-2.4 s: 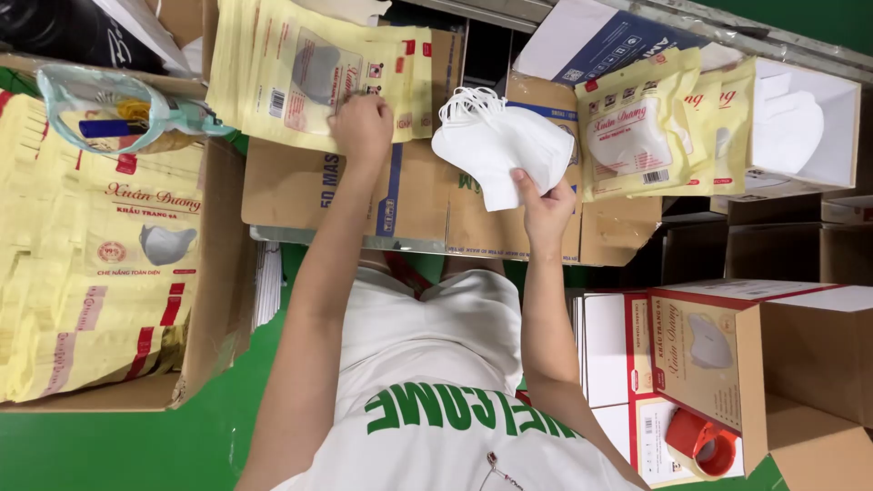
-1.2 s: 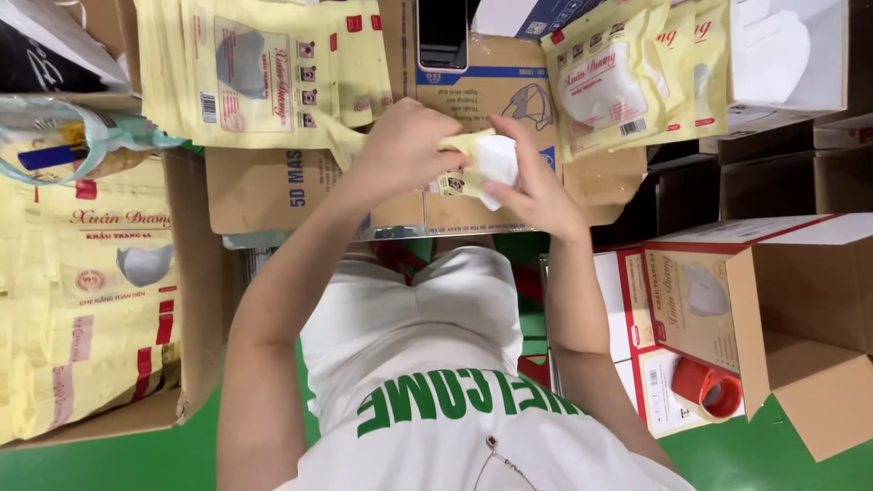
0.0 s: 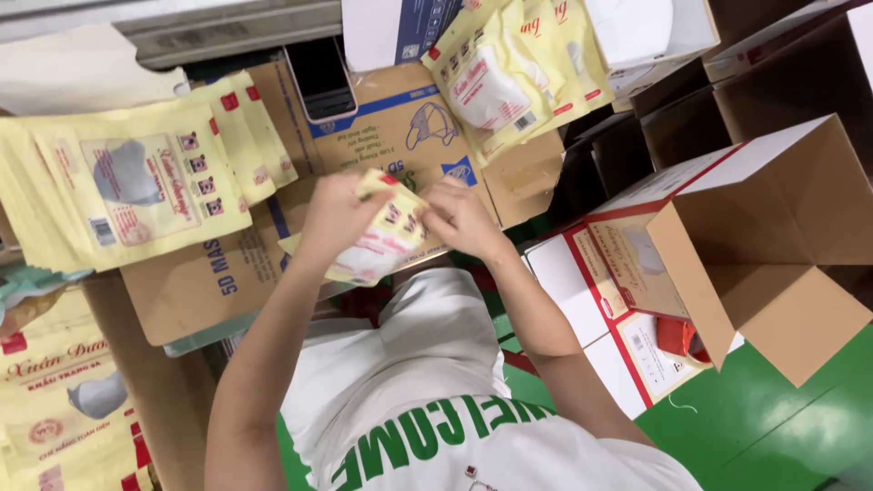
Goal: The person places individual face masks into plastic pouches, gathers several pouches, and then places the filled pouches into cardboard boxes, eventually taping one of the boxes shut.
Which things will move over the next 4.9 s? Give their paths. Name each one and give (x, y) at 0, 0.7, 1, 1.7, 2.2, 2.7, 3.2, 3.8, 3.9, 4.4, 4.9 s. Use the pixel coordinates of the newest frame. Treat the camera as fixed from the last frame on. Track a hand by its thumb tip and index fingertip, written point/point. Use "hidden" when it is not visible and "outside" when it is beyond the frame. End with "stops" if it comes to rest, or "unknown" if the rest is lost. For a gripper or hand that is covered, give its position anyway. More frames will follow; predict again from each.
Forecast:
yellow mask pouch: (375, 232) (465, 78) hidden hidden hidden hidden hidden hidden hidden hidden hidden
bunch of filled yellow pouches: (491, 82) (481, 70) (463, 100) (427, 145) (721, 209) (695, 229) (690, 197) stops
bunch of filled yellow pouches: (566, 55) (545, 29) (557, 44) (689, 217) hidden hidden hidden hidden hidden hidden hidden
stack of white face masks: hidden hidden hidden hidden hidden hidden outside outside outside outside (377, 150)
left hand: (391, 194)/(389, 185) (513, 58)/(420, 21) (462, 111)/(424, 59) (428, 165)/(420, 113) (689, 260)/(701, 192) (470, 228)/(458, 186) (413, 236)/(407, 212) outside outside (350, 88)/(347, 28) (381, 195)/(349, 125)
right hand: (421, 210)/(425, 209) (516, 79)/(551, 58) (557, 92)/(594, 67) (695, 233)/(702, 234) (757, 265)/(774, 187) (702, 254)/(714, 225) (625, 259)/(628, 236) (366, 200)/(362, 193) (368, 200)/(362, 193) (357, 155)/(395, 83) (389, 190)/(413, 120)

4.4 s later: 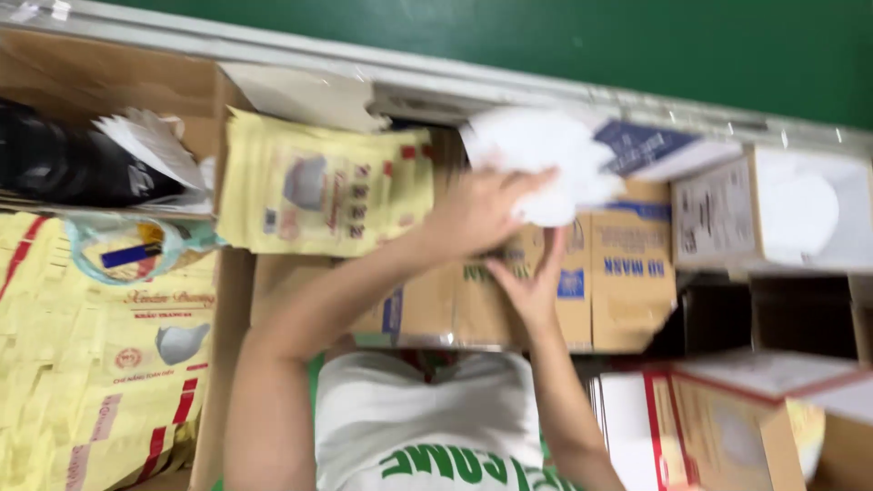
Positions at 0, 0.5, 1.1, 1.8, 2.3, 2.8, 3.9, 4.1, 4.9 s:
stack of white face masks: (543, 161) (520, 272) (499, 271) (490, 255) (541, 287) (572, 284) (486, 256) (502, 262) (509, 268)
yellow mask pouch: hidden (337, 224) (337, 224) (337, 224) (337, 224) (337, 224) (337, 224) (337, 224) (396, 228)
left hand: (525, 216)/(549, 174) (492, 295)/(491, 226) (496, 302)/(496, 239) (484, 288)/(466, 242) (484, 340)/(486, 328) (499, 359)/(502, 340) (478, 279)/(464, 251) (469, 278)/(469, 259) (429, 249)/(426, 246)
right hand: (492, 259)/(557, 219) (507, 302)/(554, 250) (465, 299)/(518, 237) (474, 298)/(524, 245) (573, 285)/(574, 250) (536, 262)/(535, 252) (506, 293)/(544, 257) (512, 281)/(521, 263) (523, 284)/(536, 258)

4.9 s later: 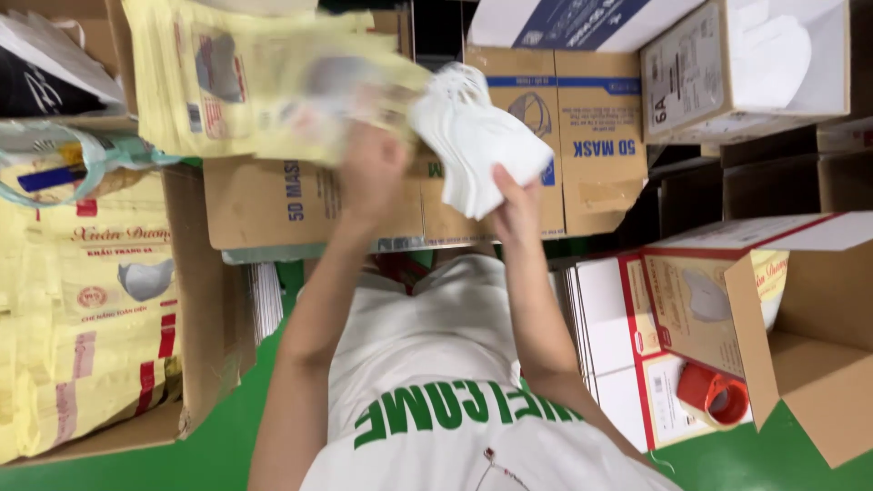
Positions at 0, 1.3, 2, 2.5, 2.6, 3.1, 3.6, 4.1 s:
yellow mask pouch: (338, 95) (424, 204) (432, 201) (493, 166) (520, 143) (652, 91) (650, 82) (650, 82)
yellow mask pouch: hidden (367, 93) (367, 93) (367, 93) (367, 93) (321, 99) (224, 91) (199, 76)
left hand: (393, 144)/(389, 140) (482, 181)/(460, 169) (468, 171)/(468, 160) (459, 139)/(465, 125) (464, 148)/(448, 105) (311, 143)/(312, 99) (322, 168)/(274, 107) (417, 203)/(414, 175)
right hand: (497, 168)/(509, 140) (485, 211)/(475, 193) (490, 187)/(491, 184) (528, 191)/(571, 127) (559, 162)/(596, 113) (664, 104)/(671, 72) (450, 182)/(449, 162) (454, 179)/(452, 166)

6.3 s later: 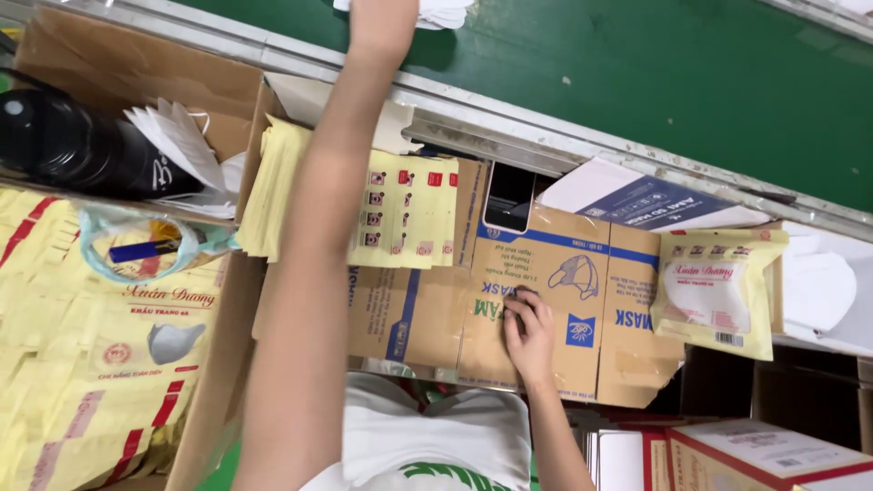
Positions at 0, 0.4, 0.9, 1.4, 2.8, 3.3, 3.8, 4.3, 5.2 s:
yellow mask pouch: (368, 205) (368, 205) (368, 205) (368, 205) (368, 205) (368, 205) (368, 205) (368, 205) (334, 191)
stack of white face masks: hidden (621, 243) (618, 292) (594, 246) (550, 292) (584, 306) (524, 287) (514, 270) (526, 281)
single white face mask: hidden hidden outside (582, 249) hidden hidden hidden hidden hidden
right hand: (509, 314)/(510, 306) (537, 288)/(578, 261) (609, 319)/(631, 305) (568, 297)/(599, 278) (552, 302)/(548, 286) (558, 307)/(559, 285) (511, 314)/(556, 278) (523, 302)/(541, 276) (537, 304)/(540, 294)

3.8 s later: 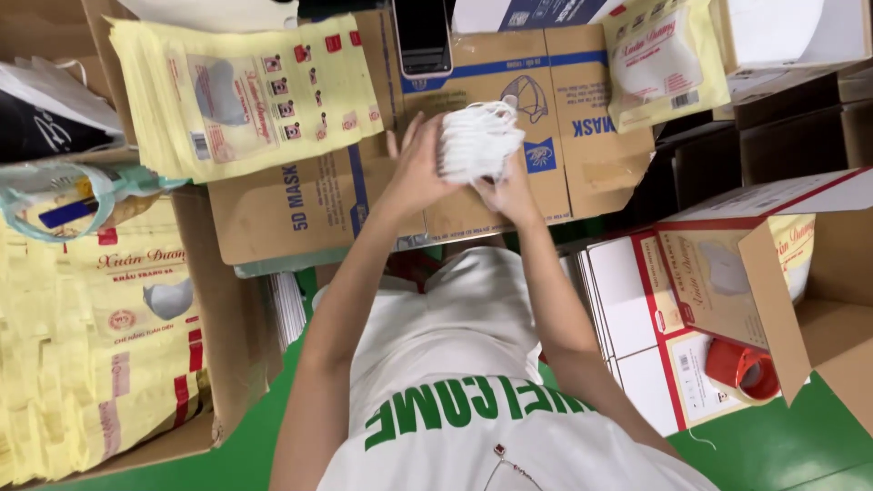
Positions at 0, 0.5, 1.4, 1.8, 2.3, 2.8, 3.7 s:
yellow mask pouch: (235, 102) (235, 102) (232, 98) (235, 96) (286, 106) (357, 109) (388, 216)
stack of white face masks: (479, 140) (463, 125) (476, 131) (478, 140) (531, 136) (441, 133) (475, 209)
left hand: (470, 183)/(441, 114) (456, 158)/(447, 137) (306, 104)/(288, 96) (283, 101)/(272, 97) (339, 131)/(338, 121) (412, 171)/(407, 156) (448, 224)/(433, 207)
right hand: (475, 175)/(511, 119) (480, 156)/(497, 123) (494, 153)/(495, 141) (496, 158)/(497, 144) (537, 156)/(540, 136) (473, 159)/(474, 138) (478, 232)/(481, 171)

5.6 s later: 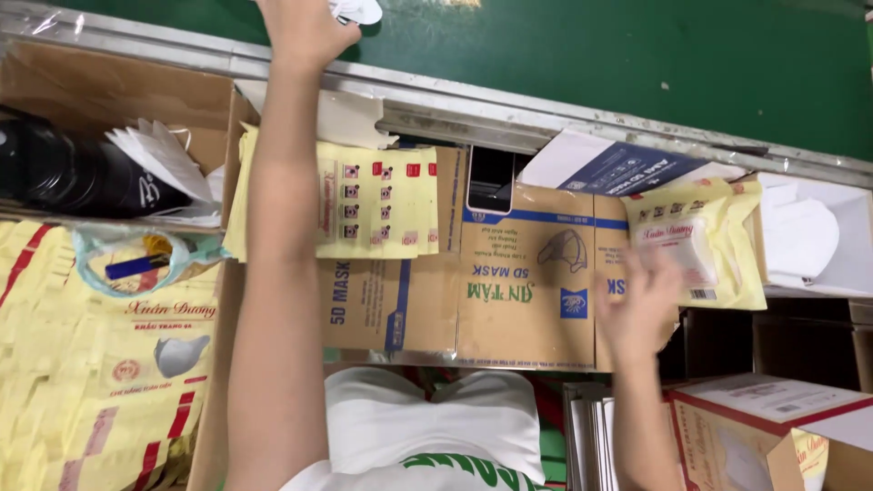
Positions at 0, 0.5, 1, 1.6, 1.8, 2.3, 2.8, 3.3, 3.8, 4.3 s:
stack of white face masks: hidden (602, 248) (536, 278) (507, 252) (562, 280) (553, 280) (506, 259) (562, 314) (543, 320) hidden
yellow mask pouch: (325, 198) (325, 198) (325, 198) (325, 198) (325, 198) (324, 197) (484, 221) (535, 301) (488, 329) (507, 312)
right hand: (603, 275)/(629, 247) (545, 283)/(596, 252) (515, 312)/(568, 258) (527, 290)/(539, 266) (570, 296)/(563, 279) (555, 296)/(555, 269) (528, 289)/(540, 266) (554, 311)/(577, 294) (555, 339)/(556, 307) (556, 316)/(563, 291)

